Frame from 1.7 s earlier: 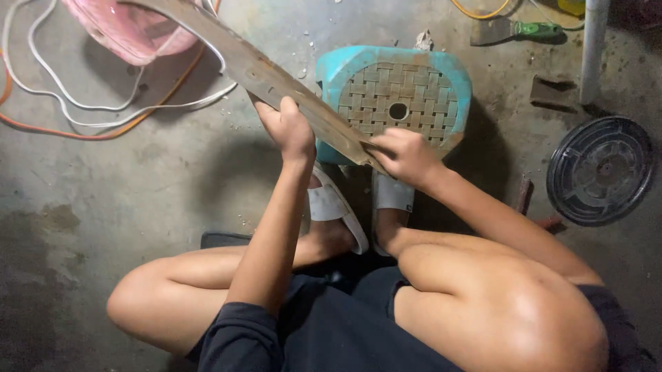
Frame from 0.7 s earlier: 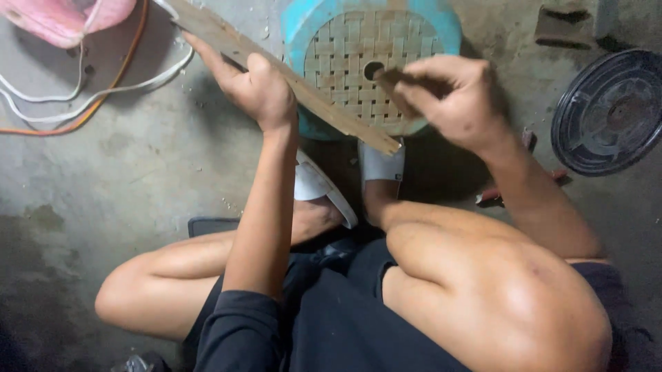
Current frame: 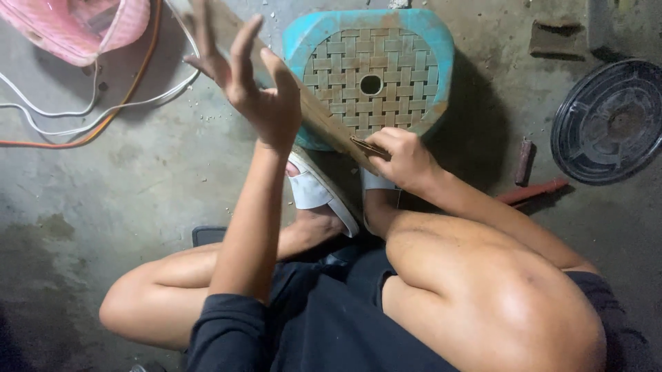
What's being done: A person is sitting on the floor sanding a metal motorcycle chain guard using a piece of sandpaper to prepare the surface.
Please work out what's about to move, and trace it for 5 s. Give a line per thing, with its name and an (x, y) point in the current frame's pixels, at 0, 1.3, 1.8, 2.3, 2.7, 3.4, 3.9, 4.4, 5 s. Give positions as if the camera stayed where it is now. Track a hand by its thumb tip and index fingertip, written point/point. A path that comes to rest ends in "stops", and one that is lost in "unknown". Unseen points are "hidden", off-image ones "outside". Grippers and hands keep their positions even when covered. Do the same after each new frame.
long rusty metal chain guard: (246, 50) (224, 45) (216, 35) (225, 35) (226, 39) (228, 36) (223, 33) (217, 31) (216, 27)
folded brown sandpaper: (370, 149) (337, 109) (358, 120) (372, 124) (375, 126) (340, 103) (344, 107) (359, 117) (358, 115)
left hand: (271, 54)/(266, 19) (320, 105)/(310, 109) (317, 111)/(309, 108) (322, 112)/(308, 106) (318, 110)/(308, 106) (315, 101)/(306, 106) stops
right hand: (374, 157)/(369, 144) (334, 115)/(329, 108) (360, 124)/(356, 117) (376, 131)/(369, 127) (380, 132)/(372, 125) (343, 108)/(332, 100) (349, 114)/(339, 105) (365, 121)/(353, 113) (360, 120)/(354, 113)

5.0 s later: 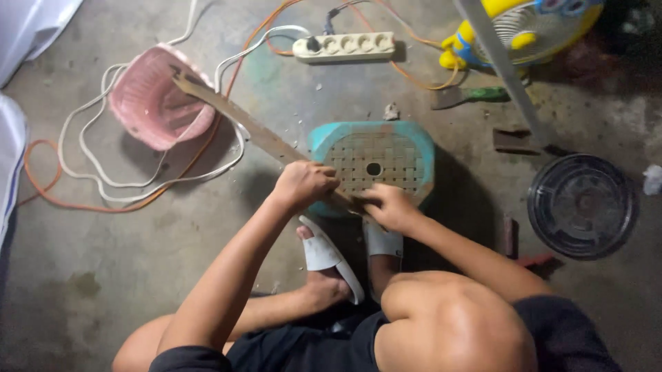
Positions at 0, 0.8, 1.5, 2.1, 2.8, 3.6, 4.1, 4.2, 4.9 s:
long rusty metal chain guard: (267, 139) (265, 143) (269, 145) (272, 145) (272, 143) (280, 144) stops
folded brown sandpaper: (365, 202) (373, 210) (380, 212) (375, 206) (373, 207) (361, 199) (361, 199) (382, 211) (374, 204)
left hand: (330, 189)/(326, 189) (327, 187)/(322, 188) (329, 191)/(327, 188) (335, 187)/(334, 187) (334, 185)/(334, 188) (338, 188)/(339, 184) (338, 193)/(342, 182) (338, 193)/(340, 182) (346, 204)/(343, 185)
right hand: (366, 206)/(362, 200) (381, 216)/(372, 210) (383, 216)/(374, 207) (380, 211)/(370, 204) (379, 211)/(370, 205) (370, 207)/(361, 202) (370, 202)/(358, 197) (388, 215)/(378, 208) (381, 210)/(371, 203)

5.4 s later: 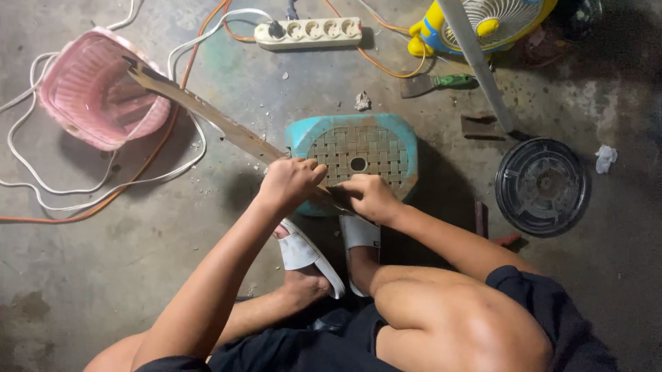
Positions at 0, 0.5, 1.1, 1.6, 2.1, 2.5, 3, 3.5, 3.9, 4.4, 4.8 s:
long rusty metal chain guard: (245, 139) (240, 141) (243, 144) (245, 149) (244, 152) (248, 152) (250, 152) (248, 153) (248, 157) (252, 161) (253, 174)
folded brown sandpaper: (341, 192) (354, 201) (361, 203) (345, 196) (343, 197) (340, 192) (359, 201) (375, 206) (376, 207) (382, 213) (333, 152)
left hand: (313, 190)/(314, 175) (319, 197)/(313, 176) (316, 194)/(315, 177) (318, 190)/(316, 182) (317, 192)/(317, 184) (318, 185)/(319, 182) (322, 190)/(319, 184) (321, 193)/(321, 182) (324, 187)/(323, 187) (327, 187)/(324, 193) (325, 191)/(323, 194)
right hand: (351, 198)/(337, 191) (363, 205)/(349, 197) (370, 206)/(354, 197) (355, 200)/(340, 192) (352, 202)/(337, 191) (347, 199)/(335, 189) (366, 204)/(355, 197) (381, 210)/(369, 204) (382, 212)/(370, 205) (387, 217)/(376, 211) (335, 159)/(330, 153)

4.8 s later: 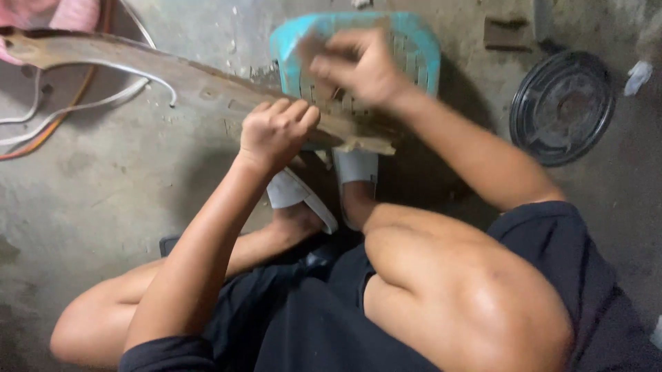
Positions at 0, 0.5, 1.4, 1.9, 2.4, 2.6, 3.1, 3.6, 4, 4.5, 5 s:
long rusty metal chain guard: (205, 90) (199, 97) (205, 108) (202, 112) (198, 97) (201, 103) (198, 99) (203, 77) (201, 74) stops
folded brown sandpaper: (313, 57) (467, 70) (434, 106) (421, 115) (388, 127) (375, 121) (379, 119) (382, 123) (372, 123) (376, 120) (380, 125)
left hand: (304, 112)/(302, 117) (304, 114)/(303, 118) (301, 127)/(300, 132) (299, 121)/(301, 137) (300, 119)/(299, 129) (307, 118)/(306, 126) (306, 115)/(309, 119) (306, 117)/(308, 114) stops
right hand: (316, 67)/(310, 59) (463, 89)/(460, 69) (438, 122)/(434, 107) (421, 126)/(424, 125) (397, 133)/(388, 128) (389, 126)/(379, 120) (391, 126)/(381, 118) (400, 131)/(388, 124) (388, 128)/(379, 125) (388, 129)/(385, 125) (393, 142)/(382, 125)

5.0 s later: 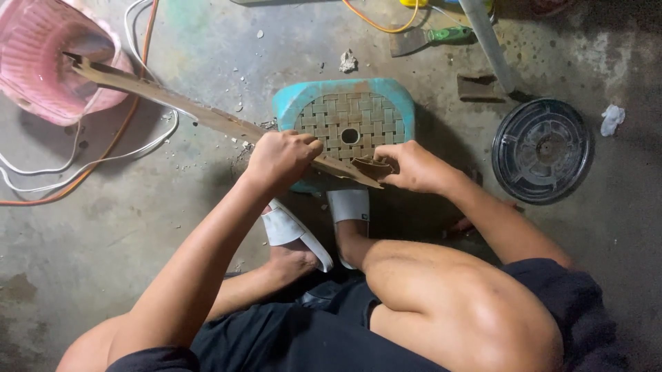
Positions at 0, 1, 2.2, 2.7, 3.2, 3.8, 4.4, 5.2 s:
long rusty metal chain guard: (220, 121) (219, 113) (226, 119) (225, 117) (226, 117) (227, 118) (229, 116) (233, 115)
left hand: (306, 157)/(308, 153) (307, 153)/(316, 147) (308, 157)/(314, 153) (310, 159)/(314, 150) (311, 159)/(316, 151) stops
right hand: (384, 180)/(375, 166) (385, 182)/(377, 172) (389, 182)/(387, 175) (390, 178)/(389, 171) (391, 184)/(388, 177) (386, 182)/(380, 175) (378, 177)/(373, 170) (387, 181)/(382, 175)

